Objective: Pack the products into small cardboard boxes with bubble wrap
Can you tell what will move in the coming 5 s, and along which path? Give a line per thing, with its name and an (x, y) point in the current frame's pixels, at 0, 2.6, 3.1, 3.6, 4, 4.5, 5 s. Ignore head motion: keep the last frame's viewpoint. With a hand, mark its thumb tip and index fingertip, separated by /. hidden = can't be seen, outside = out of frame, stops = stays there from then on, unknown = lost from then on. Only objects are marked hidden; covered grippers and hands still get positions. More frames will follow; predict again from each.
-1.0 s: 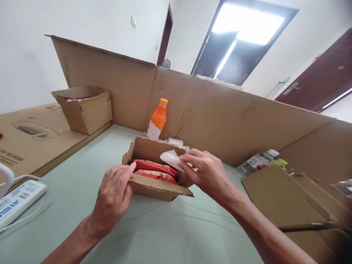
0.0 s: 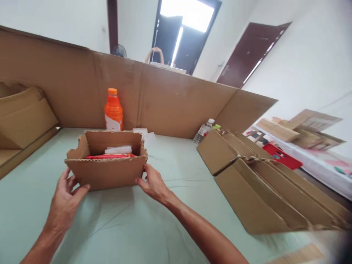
small cardboard box with red packets: (109, 161) (208, 151) stops
small cardboard box with white and blue packets: (22, 117) outside (31, 122) (99, 200) (102, 191) (107, 162) (109, 161)
bubble wrap sheet: hidden (137, 138) (137, 138) (137, 138) (137, 138) (137, 138) (150, 139)
left hand: (89, 179)/(76, 163) (46, 108)/(37, 95) (23, 118)/(24, 104) (17, 241)/(17, 210) (80, 218)/(67, 202) (100, 181)/(85, 176) (97, 183)/(84, 176)

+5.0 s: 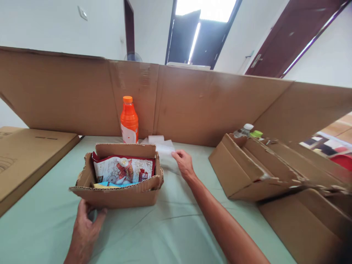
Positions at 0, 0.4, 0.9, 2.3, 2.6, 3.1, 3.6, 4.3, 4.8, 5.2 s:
bubble wrap sheet: (165, 150) (197, 204) outside (184, 253) (183, 247) outside outside outside outside (133, 156)
left hand: (106, 204)/(94, 194) (107, 251)/(85, 223) outside (166, 247)/(170, 250) outside/(155, 232) outside/(168, 251) outside outside/(154, 247) (142, 241)/(145, 217) (137, 223)/(141, 206)
right hand: (171, 152)/(172, 156) (215, 215)/(213, 222) outside outside outside outside outside outside outside/(197, 263) (150, 160)/(150, 156)

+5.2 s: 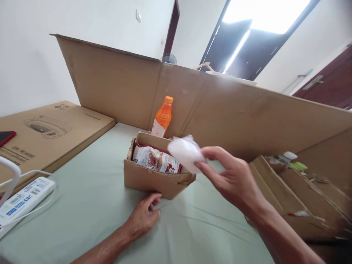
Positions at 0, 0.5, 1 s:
bubble wrap sheet: (185, 153) (157, 162) (155, 165)
left hand: (158, 211)/(162, 198) (157, 216)/(166, 206) (157, 213)/(166, 204)
right hand: (198, 160)/(197, 157) (164, 161)/(167, 163) (170, 157)/(165, 159)

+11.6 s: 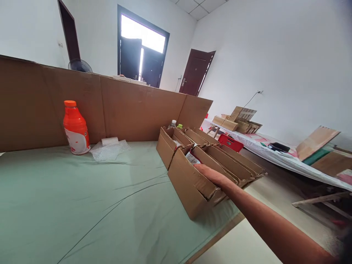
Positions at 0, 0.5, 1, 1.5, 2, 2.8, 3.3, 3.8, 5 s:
bubble wrap sheet: hidden (177, 150) (113, 205) (100, 234) (105, 246) (98, 250) (104, 146) (101, 142) (101, 142)

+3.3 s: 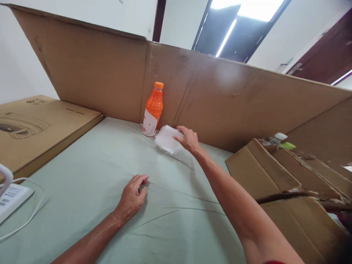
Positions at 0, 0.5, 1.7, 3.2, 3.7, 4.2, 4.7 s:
bubble wrap sheet: hidden hidden hidden (160, 186) (169, 184) (157, 183) (167, 128)
left hand: (144, 189)/(150, 179) (144, 192)/(147, 184) (165, 206)/(168, 196) (131, 169)/(148, 170) (156, 195)/(158, 182) (151, 185)/(152, 176) (149, 179)/(147, 173)
right hand: (174, 136)/(175, 131) (182, 217)/(177, 207) unknown

